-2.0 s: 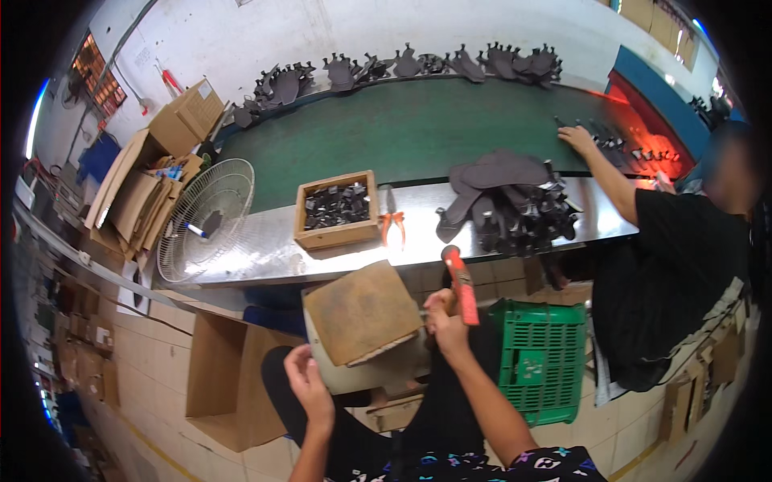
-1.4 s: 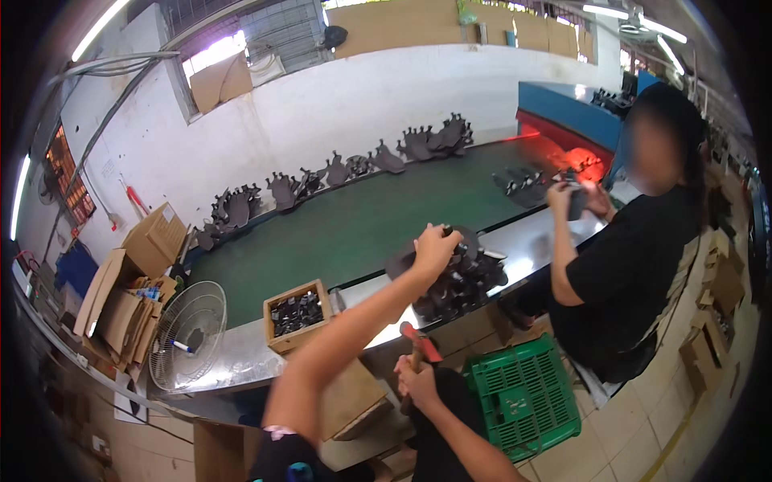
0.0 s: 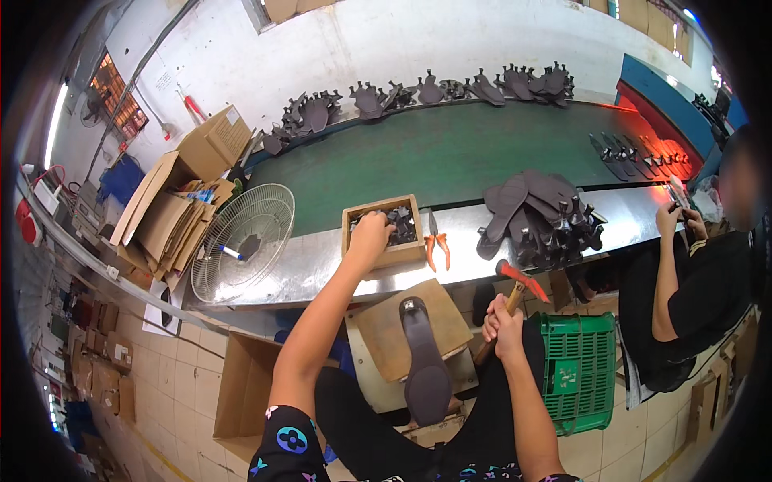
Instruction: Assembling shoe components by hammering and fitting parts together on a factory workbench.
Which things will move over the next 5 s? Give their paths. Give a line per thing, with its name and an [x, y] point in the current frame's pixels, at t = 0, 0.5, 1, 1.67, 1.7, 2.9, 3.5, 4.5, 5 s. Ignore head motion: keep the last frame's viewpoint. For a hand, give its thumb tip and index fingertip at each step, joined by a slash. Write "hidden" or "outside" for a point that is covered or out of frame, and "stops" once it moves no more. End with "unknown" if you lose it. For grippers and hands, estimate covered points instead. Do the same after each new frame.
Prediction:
red-headed hammer with wooden handle: [508, 306] [510, 311] [480, 390] [476, 365] [476, 364] [428, 294] [489, 313] [454, 300] [413, 318]
dark heeled shoe sole: [423, 359] [423, 359] [423, 359] [423, 359] [423, 359] [432, 369] [430, 364] [432, 370] [435, 381]
small black heel tip: hidden [391, 254] [428, 402] [437, 392] [437, 392] [415, 307] [466, 317] [435, 312] [426, 313]
left hand: [391, 222]/[384, 220] [391, 256]/[398, 261] [427, 412]/[419, 410] [425, 404]/[423, 406] [425, 405]/[423, 408] [414, 322]/[408, 309] [407, 327]/[397, 312] [425, 323]/[417, 310] [423, 329]/[417, 314]

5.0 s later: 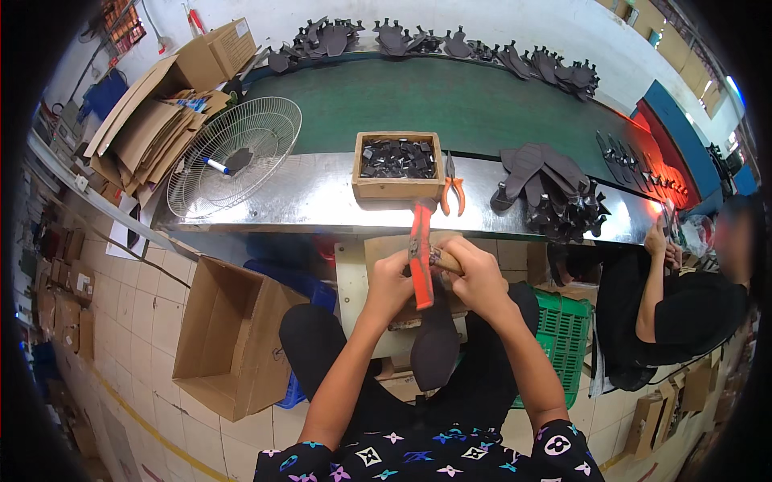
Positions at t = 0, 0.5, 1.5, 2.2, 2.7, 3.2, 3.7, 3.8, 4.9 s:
red-headed hammer with wooden handle: [429, 257] [454, 240] [472, 259] [483, 287] [470, 269] [514, 237] [418, 288] [431, 292] [431, 292]
dark heeled shoe sole: [434, 330] [428, 317] [429, 313] [429, 316] [428, 318] [433, 320] [445, 437] [446, 442] [336, 257]
small black heel tip: [437, 255] [426, 255] [428, 255] hidden hidden [431, 268] [457, 383] [460, 386] hidden
left hand: [429, 273]/[426, 255] [426, 266]/[423, 251] [429, 283]/[402, 227] unknown
right hand: [449, 268]/[442, 251] [452, 262]/[459, 245] [478, 300]/[479, 278] [469, 308]/[471, 286] [471, 295]/[475, 278] [510, 271]/[512, 256] [438, 338]/[434, 311] [463, 371]/[446, 347] [532, 356]/[532, 355]

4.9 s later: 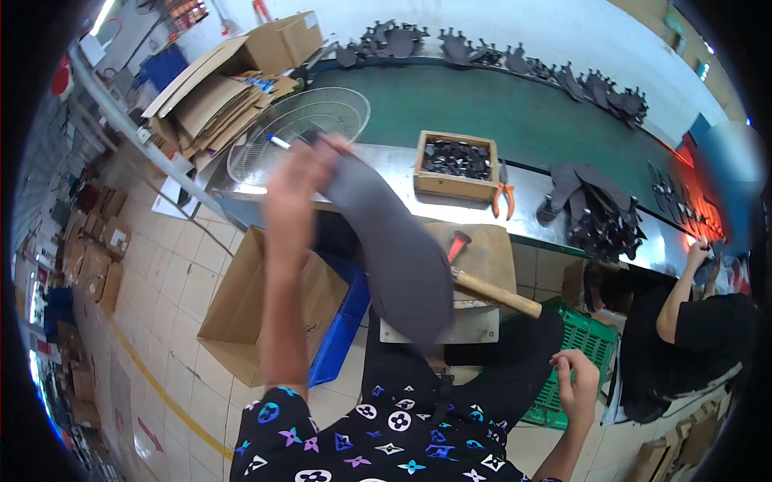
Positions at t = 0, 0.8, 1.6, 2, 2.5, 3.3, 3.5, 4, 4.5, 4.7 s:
red-headed hammer with wooden handle: [478, 284] [478, 284] [478, 284] [478, 284] [478, 284] [478, 284] [475, 284] [550, 290] [591, 359] [555, 348]
dark heeled shoe sole: [388, 241] [334, 132] stops
dark heeled shoe sole: hidden hidden hidden hidden hidden [486, 334] [432, 381] [466, 307] [475, 289] [475, 289]
left hand: [316, 159]/[334, 158] [369, 417]/[370, 426] [368, 381]/[365, 386] [357, 379]/[353, 382] [354, 362]/[349, 361] [510, 360]/[507, 286] [463, 315]/[452, 278] [466, 237]/[460, 226] [463, 169]/[459, 166] [458, 167]/[449, 164]
right hand: [558, 359]/[558, 360] [511, 437]/[498, 444] [535, 422]/[530, 427] [539, 352]/[540, 350] [597, 301]/[600, 294] [504, 357]/[486, 354] [487, 296]/[513, 244] [537, 308]/[544, 300] [579, 348]/[566, 348] [545, 346]/[540, 334]

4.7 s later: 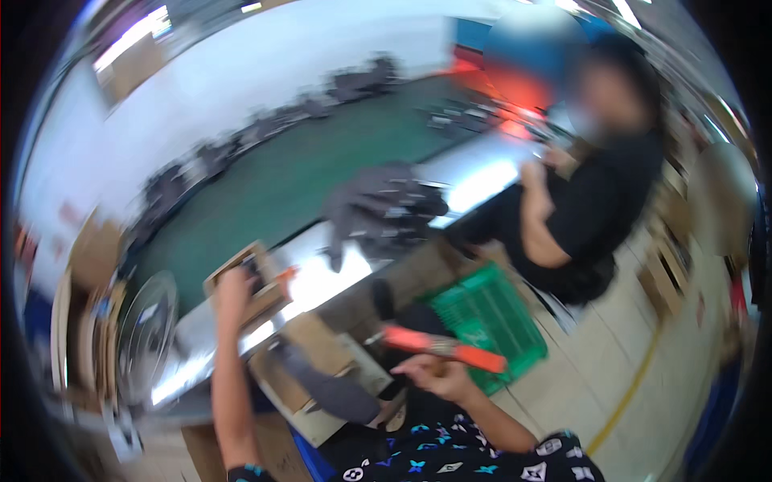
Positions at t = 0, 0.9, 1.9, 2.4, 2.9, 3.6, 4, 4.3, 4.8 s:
red-headed hammer with wooden handle: [437, 352] [424, 328] [291, 303] [284, 340] [288, 323] [305, 348] [334, 347] [346, 334] [298, 346]
dark heeled shoe sole: [323, 383] [323, 383] [331, 377] [340, 381] [336, 381] [340, 383] [339, 379] [339, 380] [364, 440]
small black heel tip: hidden [296, 381] [284, 336] [288, 339] [291, 342] [292, 342] [292, 342] [291, 344] [347, 407]
left hand: [254, 280]/[247, 282] [273, 387]/[288, 374] [293, 344]/[281, 336] [299, 348]/[287, 342] [294, 348]/[282, 336] [298, 352]/[286, 339] [312, 359]/[255, 337] [311, 361]/[260, 336] [345, 423]/[344, 404]
right hand: [407, 375]/[396, 368] [355, 381]/[346, 359] [290, 339]/[288, 328] [304, 343]/[286, 337] [299, 348]/[284, 331] [329, 373]/[302, 344] [307, 380]/[283, 353] [315, 379]/[284, 349] [336, 359]/[299, 345]

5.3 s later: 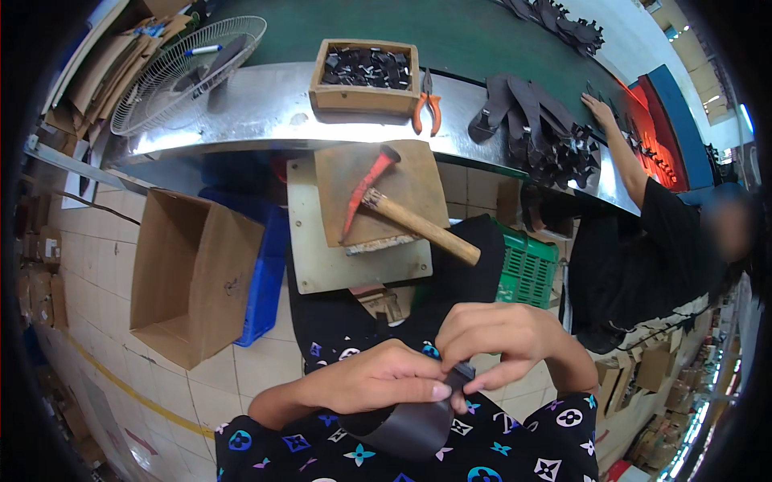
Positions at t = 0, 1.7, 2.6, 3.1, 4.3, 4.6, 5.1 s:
red-headed hammer with wooden handle: [402, 216] [402, 216] [402, 216] [402, 216] [538, 311] [529, 311] [557, 281]
dark heeled shoe sole: [410, 424] [210, 69] stops
dark heeled shoe sole: hidden hidden [576, 137] [566, 92] [476, 273] stops
small black heel tip: hidden hidden hidden hidden hidden [397, 60] [485, 279]
left hand: [442, 382]/[457, 394] [298, 197]/[311, 187] [314, 224]/[327, 209] [387, 189]/[347, 120] [388, 75]/[392, 70] [394, 62]/[392, 61] [476, 299]/[486, 254]
right hand: [466, 390]/[444, 364] [419, 233]/[417, 233] [561, 132]/[576, 131] [562, 60]/[563, 80] [519, 306]/[509, 316] [505, 306]/[496, 309] [500, 293]/[497, 250]

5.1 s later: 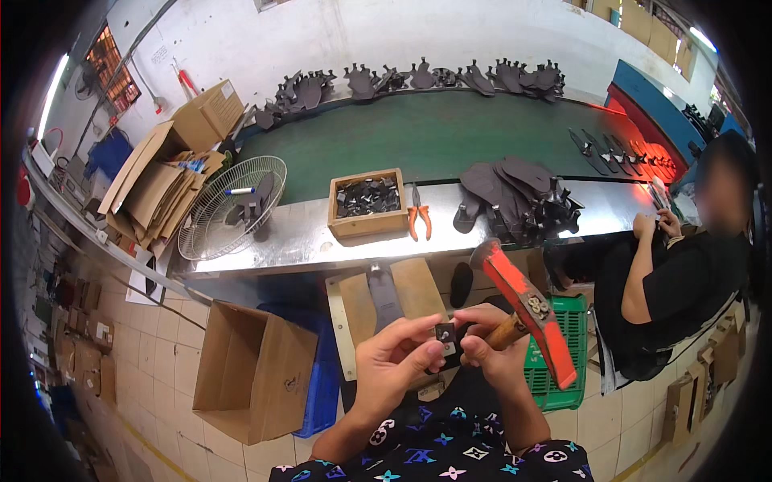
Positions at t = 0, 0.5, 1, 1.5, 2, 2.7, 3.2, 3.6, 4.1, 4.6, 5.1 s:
red-headed hammer with wooden handle: [519, 323] [505, 319] [415, 245] [388, 277] [387, 277] [405, 285] [431, 294] [409, 297] [412, 307] stops
dark heeled shoe sole: [386, 304] [386, 304] [394, 334] [403, 343] [396, 344] [397, 339] [392, 335] [398, 339] [402, 407] [410, 403] [428, 400]
small black heel tip: [445, 333] [440, 349] [390, 269] hidden hidden hidden [392, 282] [405, 316] [427, 372] [445, 396] [451, 397]
left hand: [436, 346]/[438, 315] [432, 353]/[418, 308] [390, 283]/[388, 270] [396, 294]/[387, 279] [393, 289]/[386, 278] [391, 291]/[393, 277] [401, 309]/[355, 259] [401, 308]/[384, 266] [422, 392]/[418, 390] [439, 415]/[461, 430] [444, 418]/[463, 435]
right hand: [460, 341]/[458, 313] [446, 350]/[444, 339] [399, 276]/[397, 267] [406, 285]/[397, 276] [405, 285]/[400, 277] [409, 317]/[409, 286] [407, 308]/[407, 266] [418, 314]/[410, 280] [425, 315]/[408, 294] [466, 374]/[428, 400] [474, 383]/[429, 403]

